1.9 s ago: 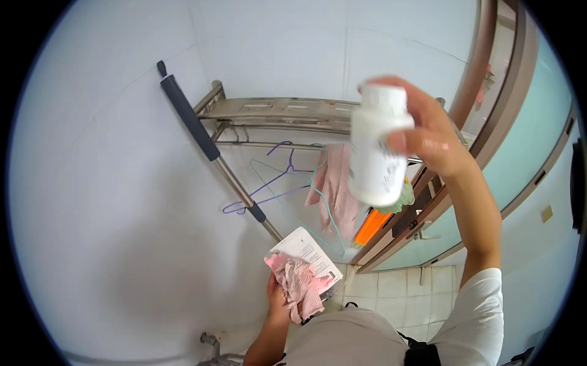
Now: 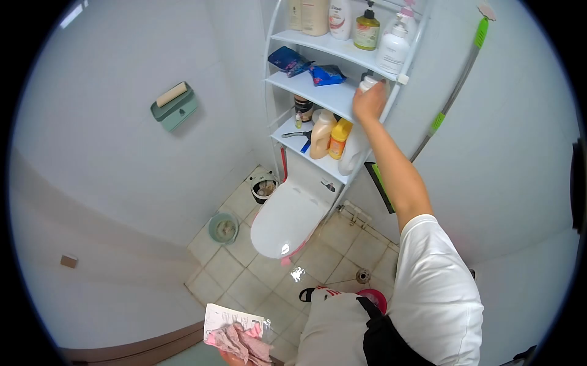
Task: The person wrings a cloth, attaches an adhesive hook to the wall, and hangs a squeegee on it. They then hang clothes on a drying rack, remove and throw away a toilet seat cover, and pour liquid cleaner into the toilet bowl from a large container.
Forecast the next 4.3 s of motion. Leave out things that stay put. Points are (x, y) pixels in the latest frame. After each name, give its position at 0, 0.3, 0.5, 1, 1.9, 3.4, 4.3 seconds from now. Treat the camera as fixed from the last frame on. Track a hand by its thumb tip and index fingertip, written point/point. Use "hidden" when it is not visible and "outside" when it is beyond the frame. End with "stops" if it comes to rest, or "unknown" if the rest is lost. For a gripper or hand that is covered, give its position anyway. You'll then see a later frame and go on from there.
flat printed packet with pink striped cloth: (238, 336) (241, 361) outside outside outside outside hidden
left hand: (246, 332)/(241, 326) outside outside outside outside outside unknown
right hand: (360, 90)/(382, 82) (287, 137)/(295, 121) (241, 231)/(237, 218) unknown

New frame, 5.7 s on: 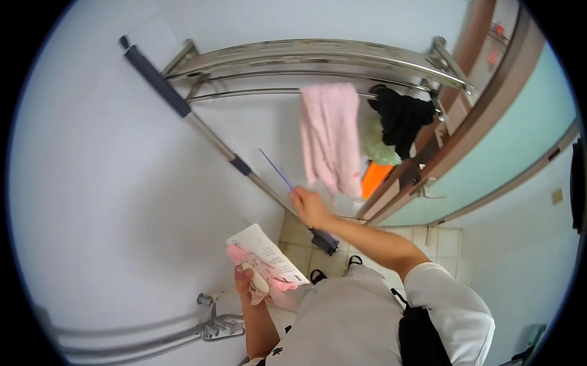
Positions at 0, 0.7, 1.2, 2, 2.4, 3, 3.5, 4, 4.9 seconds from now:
flat printed packet with pink striped cloth: (266, 264) (274, 263) (269, 284) (323, 301) (356, 288) (380, 268) (404, 266) (442, 247) (489, 163)
cream oval soap bar: (257, 279) (263, 265) (262, 288) (313, 308) (342, 296) hidden hidden (442, 234) (483, 159)
teal wire hanger: hidden (296, 252) (281, 257) (333, 283) (350, 283) (374, 283) (392, 282) (432, 268) hidden
purple wire hanger: (280, 173) (308, 245) (293, 255) (342, 280) (376, 275) (383, 303) (407, 284) (447, 264) hidden
frosted glass door with brown frame: (504, 146) (504, 146) (504, 146) (498, 151) (508, 118) (527, 133) (529, 235) (502, 284) (517, 291)
left hand: (248, 271)/(252, 246) (253, 254)/(270, 232) (253, 275)/(265, 257) (306, 291)/(311, 272) (340, 283)/(350, 275) (381, 257)/(387, 252) (411, 251)/(417, 254) (448, 228)/(456, 234) (481, 152)/(487, 155)
right hand: (294, 196)/(295, 197) (334, 233)/(337, 221) (412, 149)/(411, 146) (432, 203)/(441, 190) (431, 209)/(440, 202) (432, 259)/(447, 254) (458, 304)/(469, 305) (473, 323)/(483, 323) (489, 214)/(492, 211)

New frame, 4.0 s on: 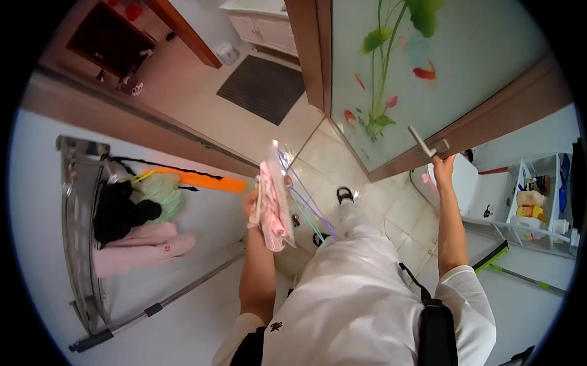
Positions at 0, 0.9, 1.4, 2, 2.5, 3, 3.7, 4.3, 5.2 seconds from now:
flat printed packet with pink striped cloth: (275, 201) (252, 49) (209, 19) (154, 32) (144, 34) (135, 38) (145, 25) (149, 11) outside
cream oval soap bar: (258, 197) (241, 56) (203, 27) (149, 34) (140, 37) (131, 40) hidden hidden hidden
teal wire hanger: (307, 209) hidden hidden (166, 32) (154, 31) (144, 35) (153, 23) (163, 7) outside
purple wire hanger: (307, 197) hidden hidden (164, 31) (153, 31) (143, 36) (153, 23) (163, 6) outside
frosted glass door with brown frame: (422, 82) (445, 64) (445, 64) hidden hidden hidden hidden hidden hidden
left hand: (253, 188)/(276, 168) (233, 54)/(242, 46) (198, 26)/(206, 20) (148, 35)/(152, 32) (140, 36)/(144, 33) (130, 40)/(134, 39) (140, 27)/(143, 25) (146, 12)/(149, 11) outside
right hand: (437, 156)/(447, 143) (316, 71)/(317, 62) (238, 48)/(232, 48) (176, 34)/(179, 36) (164, 30)/(166, 31) (154, 34)/(157, 34) (156, 20)/(157, 21) (166, 6)/(166, 7) outside

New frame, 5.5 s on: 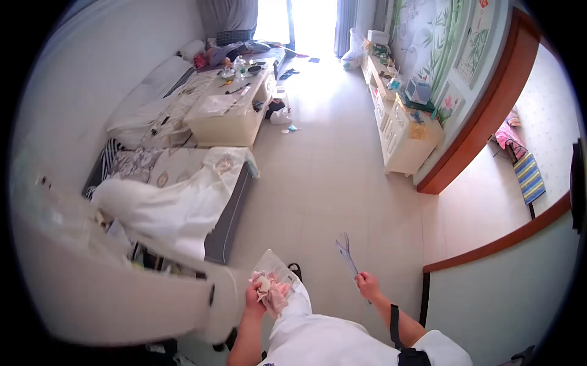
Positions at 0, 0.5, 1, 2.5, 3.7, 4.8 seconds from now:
flat printed packet with pink striped cloth: (272, 284) (301, 113) (308, 71) (357, 24) hidden hidden
cream oval soap bar: (263, 285) (296, 113) (304, 70) (355, 24) hidden hidden
teal wire hanger: (349, 261) (358, 147) (348, 77) (360, 35) (329, 15) (331, 7)
purple wire hanger: (349, 257) (360, 146) (350, 75) (361, 35) (329, 15) (331, 7)
left hand: (261, 285)/(271, 275) (295, 110)/(302, 112) (303, 68)/(308, 70) (355, 23)/(357, 24) (330, 15)/(330, 16) (332, 7)/(332, 8)
right hand: (358, 277)/(356, 280) (362, 156)/(361, 161) (352, 77)/(352, 80) (362, 35)/(361, 35) (331, 15)/(331, 15) (329, 8)/(329, 8)

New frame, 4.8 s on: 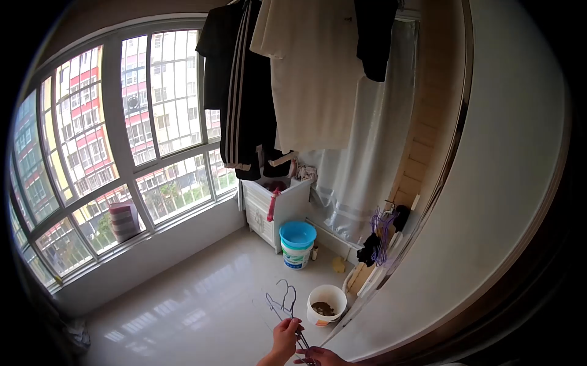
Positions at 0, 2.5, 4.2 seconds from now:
left hand: (296, 320)/(301, 323) (289, 245)/(294, 247) unknown
right hand: (310, 352)/(304, 353) (357, 16)/(377, 20) unknown

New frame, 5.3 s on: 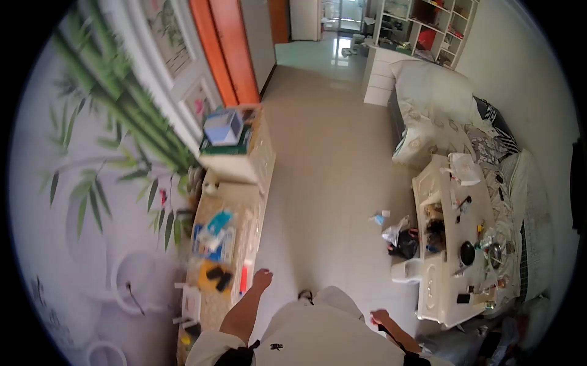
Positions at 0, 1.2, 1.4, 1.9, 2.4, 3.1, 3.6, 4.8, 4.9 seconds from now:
left hand: (272, 276)/(268, 275) (302, 56)/(302, 57) (297, 65)/(298, 65) (297, 45)/(297, 47) (291, 32)/(291, 34) (263, 29)/(263, 31) (253, 35)/(253, 35) (175, 42)/(172, 43) (174, 43)/(171, 44)
right hand: (369, 312)/(370, 316) (354, 92)/(354, 93) (345, 71)/(346, 72) (336, 45)/(336, 46) (319, 28)/(319, 28) (290, 21)/(290, 21) (244, 23)/(244, 23) (193, 39)/(193, 39) (191, 39)/(191, 39)

